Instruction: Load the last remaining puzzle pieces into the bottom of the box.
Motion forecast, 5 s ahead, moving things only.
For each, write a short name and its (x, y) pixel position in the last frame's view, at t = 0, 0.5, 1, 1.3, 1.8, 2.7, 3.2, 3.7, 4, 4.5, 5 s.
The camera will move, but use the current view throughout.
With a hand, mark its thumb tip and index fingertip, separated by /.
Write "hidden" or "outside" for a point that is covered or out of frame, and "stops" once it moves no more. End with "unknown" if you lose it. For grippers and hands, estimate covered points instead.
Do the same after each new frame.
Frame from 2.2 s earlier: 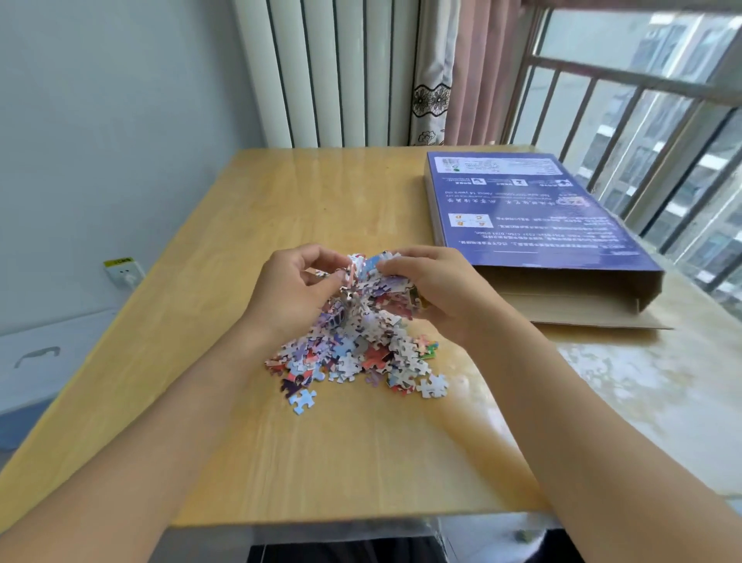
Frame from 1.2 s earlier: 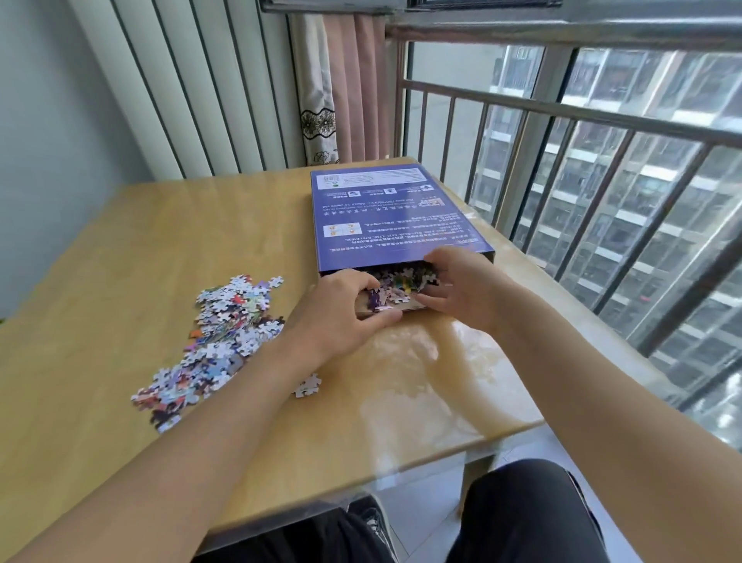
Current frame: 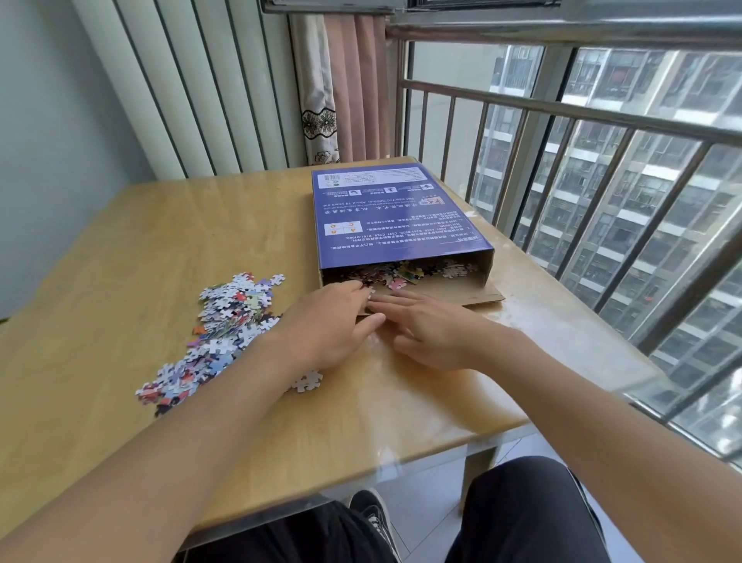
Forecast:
purple cardboard puzzle box: (397, 225) (397, 225) (397, 225) (397, 225) (397, 225) (397, 225) (397, 225) (397, 225) (397, 225) (396, 219) (404, 157)
handful of jigsaw pieces: hidden hidden hidden (213, 328) (203, 327) (244, 278) (400, 287) (398, 293) (403, 285) (414, 276) hidden
left hand: (384, 312)/(367, 308) (285, 303)/(298, 295) (226, 373)/(208, 330) (192, 383)/(201, 292) (213, 363)/(191, 291) (234, 291)/(236, 278) (359, 294)/(374, 285) (393, 315)/(383, 296) (409, 301)/(389, 296) (387, 301)/(382, 292) (360, 146)/(351, 146)
right hand: (396, 336)/(366, 304) (313, 324)/(309, 308) (219, 341)/(245, 306) (237, 315)/(277, 329) (204, 367)/(222, 284) (264, 285)/(267, 268) (412, 271)/(414, 265) (435, 292)/(420, 260) (412, 295)/(415, 304) (458, 285)/(437, 290) (477, 135)/(459, 139)

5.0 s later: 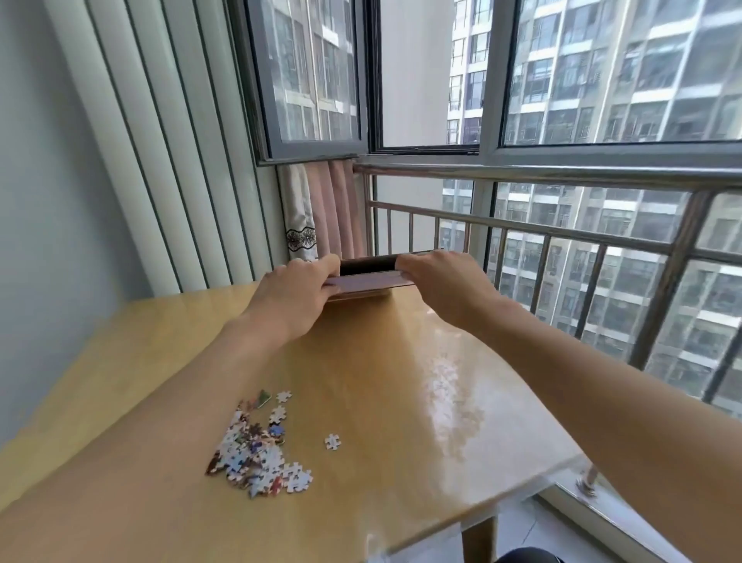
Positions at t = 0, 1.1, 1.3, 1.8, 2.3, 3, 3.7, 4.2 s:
purple cardboard puzzle box: (371, 275) (364, 280) (360, 296) (360, 328) stops
handful of jigsaw pieces: hidden hidden hidden hidden (246, 449) (215, 423) (213, 438) (192, 447)
left hand: (335, 278)/(329, 280) (338, 298)/(334, 301) (336, 317)/(335, 320) (343, 398)/(345, 399) (268, 491)/(236, 409) (194, 410)/(203, 390) (150, 526)/(172, 462) (163, 491)/(159, 479)
right hand: (419, 266)/(407, 269) (428, 289)/(418, 300) (427, 306)/(417, 315) (421, 383)/(413, 388) (307, 449)/(311, 452) (196, 463)/(224, 382) (228, 493)/(226, 410) (199, 468)/(194, 423)

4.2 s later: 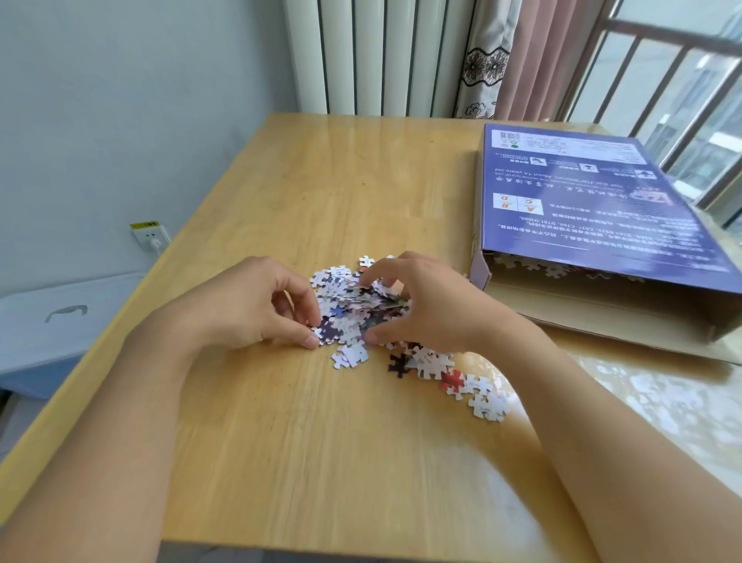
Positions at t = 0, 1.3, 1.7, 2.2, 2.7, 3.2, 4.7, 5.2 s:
handful of jigsaw pieces: (357, 308) (438, 256) (579, 295) (581, 281) stops
handful of jigsaw pieces: hidden hidden hidden hidden hidden hidden (368, 324) (398, 306)
left hand: (324, 346)/(320, 331) (419, 254)/(401, 235) (581, 289)/(558, 263) (570, 327)/(545, 324) (541, 318)/(531, 331) (530, 315)/(540, 321) (376, 354)/(368, 291) (372, 275)/(372, 284)
right hand: (362, 335)/(358, 278) (451, 264)/(452, 270) (655, 295)/(639, 272) (628, 353)/(598, 345) (581, 357)/(578, 320) (608, 334)/(624, 312) (376, 361)/(380, 290) (429, 311)/(420, 301)

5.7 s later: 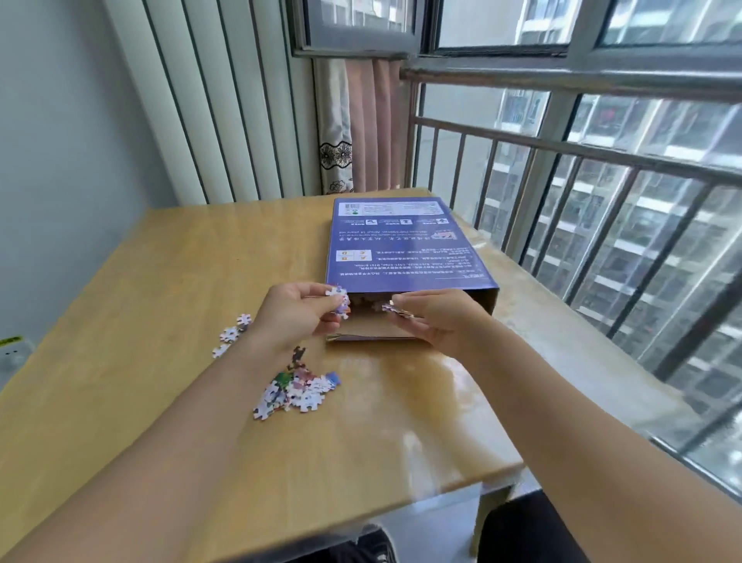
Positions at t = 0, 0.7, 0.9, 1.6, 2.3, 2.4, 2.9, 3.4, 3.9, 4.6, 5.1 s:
handful of jigsaw pieces: (365, 305) (410, 316) (423, 307) (423, 307) hidden hidden hidden hidden hidden hidden hidden
handful of jigsaw pieces: hidden hidden hidden hidden (253, 374) (251, 376) (234, 371) (256, 333) (391, 307) stops
left hand: (342, 299)/(337, 297) (406, 328)/(403, 310) (402, 343)/(404, 330) (405, 320)/(400, 323) (265, 419)/(236, 352) (265, 412)/(241, 361) (225, 390)/(226, 359) (241, 349)/(233, 323) (386, 305)/(372, 282) (399, 339)/(405, 331) (383, 331)/(381, 337)
right hand: (392, 305)/(395, 299) (438, 331)/(420, 314) (407, 354)/(408, 336) (428, 339)/(440, 324) (275, 400)/(304, 367) (266, 392)/(286, 351) (240, 395)/(236, 356) (283, 349)/(285, 340) (423, 316)/(427, 307) (403, 335)/(405, 332) (424, 322)/(451, 323)

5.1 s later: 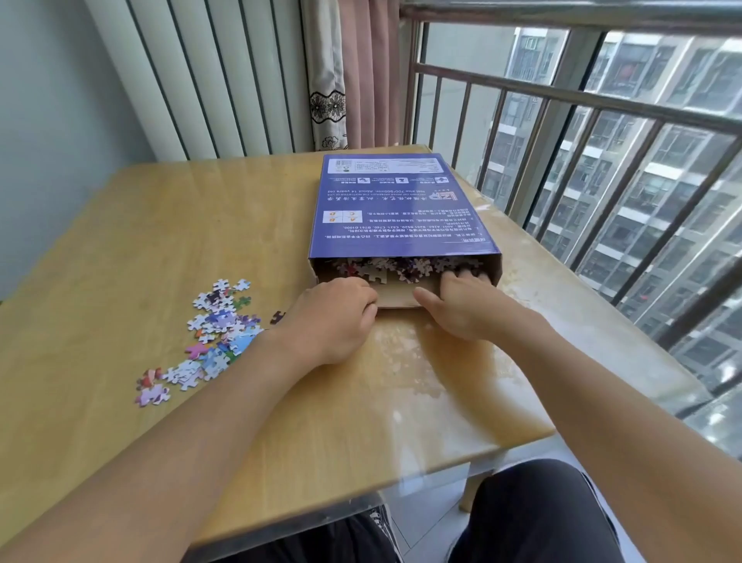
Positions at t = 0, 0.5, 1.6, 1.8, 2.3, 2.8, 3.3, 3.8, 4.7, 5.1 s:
handful of jigsaw pieces: hidden hidden (221, 353) (225, 354) (219, 280) (143, 291) (150, 295) (164, 296) (180, 296) (194, 302)
left hand: (373, 300)/(372, 306) (327, 299)/(340, 299) (206, 400)/(205, 351) (212, 372)/(218, 346) (179, 253)/(238, 263) (123, 283)/(154, 264) (141, 280)/(168, 263) (140, 280)/(175, 268) (152, 288)/(194, 268) (166, 290)/(207, 274)
right hand: (418, 290)/(448, 292) (380, 296)/(389, 306) (204, 394)/(231, 329) (223, 376)/(230, 339) (207, 279)/(220, 270) (201, 381)/(188, 288) (231, 340)/(215, 334) (144, 271)/(145, 255) (225, 391)/(221, 327) (251, 392)/(240, 350)

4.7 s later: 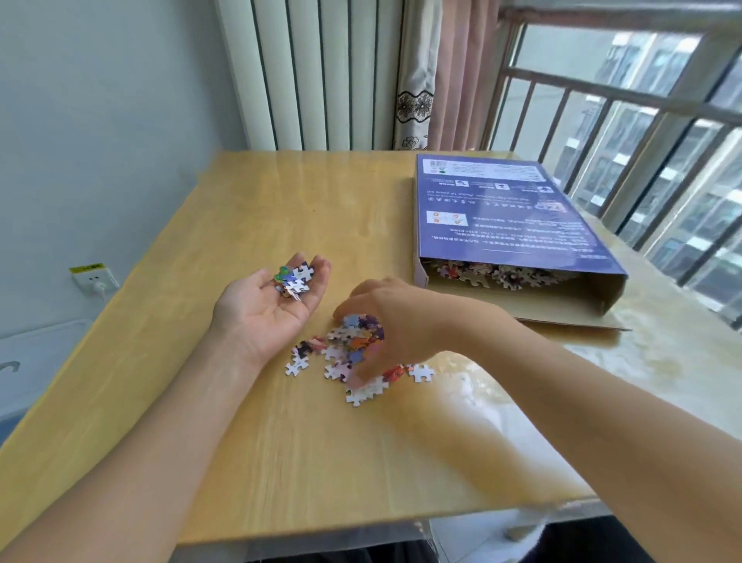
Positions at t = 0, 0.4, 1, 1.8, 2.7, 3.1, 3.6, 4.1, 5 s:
handful of jigsaw pieces: (294, 280) (308, 288) (331, 294) (303, 296) (267, 338) (288, 331) (312, 317) (375, 296) (486, 293)
left hand: (272, 269)/(309, 254) (286, 273)/(322, 261) (303, 275)/(348, 276) (276, 280)/(314, 272) (241, 313)/(271, 299) (261, 311)/(292, 298) (281, 300)/(320, 287) (366, 284)/(381, 271) (457, 221)/(493, 256)
right hand: (342, 380)/(331, 315) (365, 384)/(351, 341) (350, 270)/(352, 253) (383, 389)/(382, 360) (338, 370)/(327, 331) (358, 345)/(349, 337) (302, 303)/(297, 283) (472, 261)/(462, 254) (510, 328)/(485, 301)

